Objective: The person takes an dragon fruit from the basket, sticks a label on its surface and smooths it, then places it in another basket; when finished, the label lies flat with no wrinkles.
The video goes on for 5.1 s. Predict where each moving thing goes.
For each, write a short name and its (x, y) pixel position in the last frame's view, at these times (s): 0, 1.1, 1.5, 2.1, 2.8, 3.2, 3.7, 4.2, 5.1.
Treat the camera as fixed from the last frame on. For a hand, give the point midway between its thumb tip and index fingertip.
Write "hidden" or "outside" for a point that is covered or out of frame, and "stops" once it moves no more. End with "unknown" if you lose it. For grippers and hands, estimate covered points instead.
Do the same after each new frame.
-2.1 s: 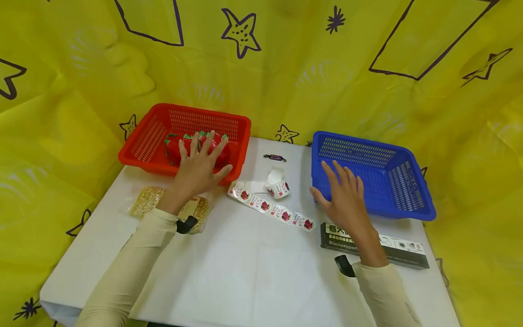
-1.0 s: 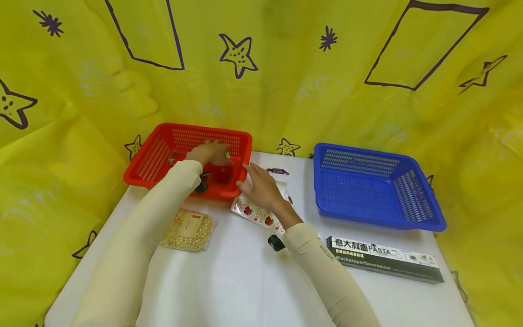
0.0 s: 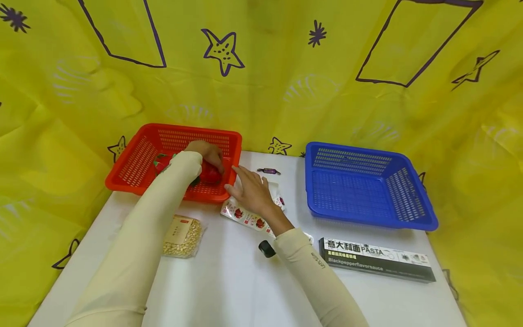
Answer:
red dragon fruit with green tips: (210, 171) (206, 157) (213, 169) (230, 253) (239, 242) (248, 241) (246, 239) stops
white label with red fruit print: (257, 222) (257, 222) (257, 222) (257, 222) (266, 242) (264, 231) (263, 231) (260, 232) (203, 261)
left hand: (224, 168) (224, 155) (229, 172) (249, 265) (258, 248) (259, 237) (259, 236) (256, 231) (247, 225)
right hand: (232, 175) (233, 177) (245, 181) (272, 204) (290, 229) (276, 222) (274, 225) (275, 228) (256, 226)

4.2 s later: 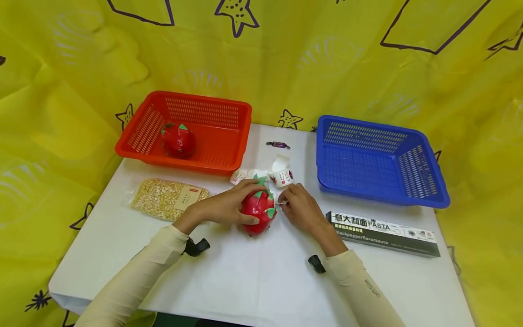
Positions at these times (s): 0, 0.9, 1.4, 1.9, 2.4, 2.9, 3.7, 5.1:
white label with red fruit print: (279, 202) (260, 212) (251, 214) (253, 213) stops
left hand: (266, 205) (258, 199) (254, 199) (260, 202) (261, 195) (259, 199) (261, 195) (260, 204)
right hand: (285, 204) (267, 200) (257, 205) (259, 198) (264, 206) stops

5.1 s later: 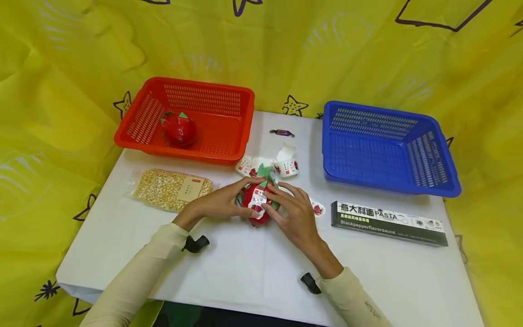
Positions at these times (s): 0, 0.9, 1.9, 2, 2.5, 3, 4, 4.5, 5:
red dragon fruit with green tips: (258, 201) (260, 201) (261, 201) (265, 199) (302, 192) (355, 165) (358, 152) stops
white label with red fruit print: (257, 203) (258, 203) (265, 198) (270, 197) (313, 196) (368, 170) (363, 160) (358, 159) (365, 159)
left hand: (264, 196) (259, 179) (259, 169) (259, 168) (280, 164) (322, 152) (335, 150) stops
right hand: (267, 200) (263, 196) (262, 182) (267, 181) (302, 171) (357, 143) (349, 141) stops

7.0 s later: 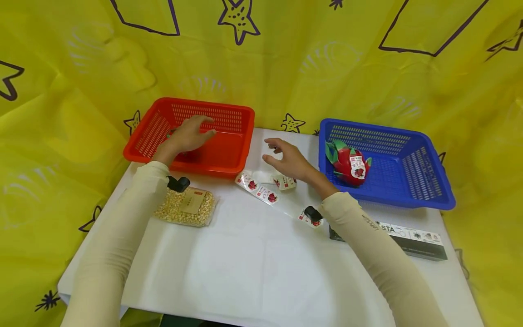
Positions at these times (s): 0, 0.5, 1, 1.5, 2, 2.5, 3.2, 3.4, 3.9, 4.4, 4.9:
red dragon fruit with green tips: (183, 148) (185, 147) (186, 148) (186, 148) (195, 131) (233, 170) (257, 209) (258, 207) (262, 203) (266, 200) (267, 198)
left hand: (219, 126) (200, 128) (196, 138) (198, 143) (214, 120) (253, 161) (277, 206) (278, 204) (272, 201) (275, 198) (279, 200)
right hand: (267, 148) (246, 148) (245, 149) (245, 150) (245, 149) (260, 152) (286, 168) (295, 193) (307, 211) (308, 212) (311, 214)

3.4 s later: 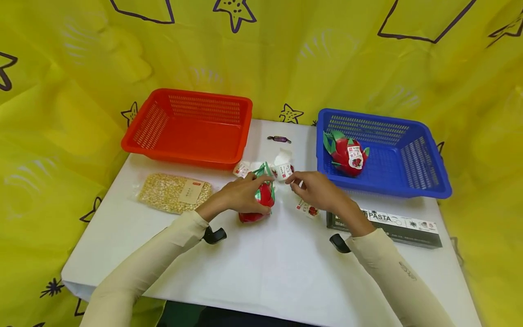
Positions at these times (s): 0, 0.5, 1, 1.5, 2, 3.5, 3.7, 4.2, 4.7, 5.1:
red dragon fruit with green tips: (257, 198) (260, 194) (265, 191) (266, 189) (266, 190) (264, 192) stops
white label with red fruit print: (308, 209) (302, 202) (300, 203) (301, 205) (283, 198) (271, 199) stops
right hand: (292, 185) (305, 202) (306, 202) (309, 205) (292, 193) (284, 197) (279, 205) (275, 214) (280, 201) (282, 197)

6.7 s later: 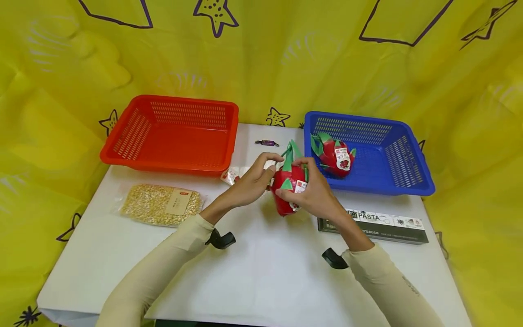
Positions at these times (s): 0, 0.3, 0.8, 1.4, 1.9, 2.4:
red dragon fruit with green tips: (288, 187) (336, 164) (379, 150) (379, 164) stops
white label with red fruit print: (298, 193) (346, 173) (387, 158) (383, 169) (378, 173) (377, 172)
left hand: (282, 162) (305, 156) (317, 158) stops
right hand: (291, 177) (340, 156) (380, 140) (372, 159) (366, 163) (366, 162)

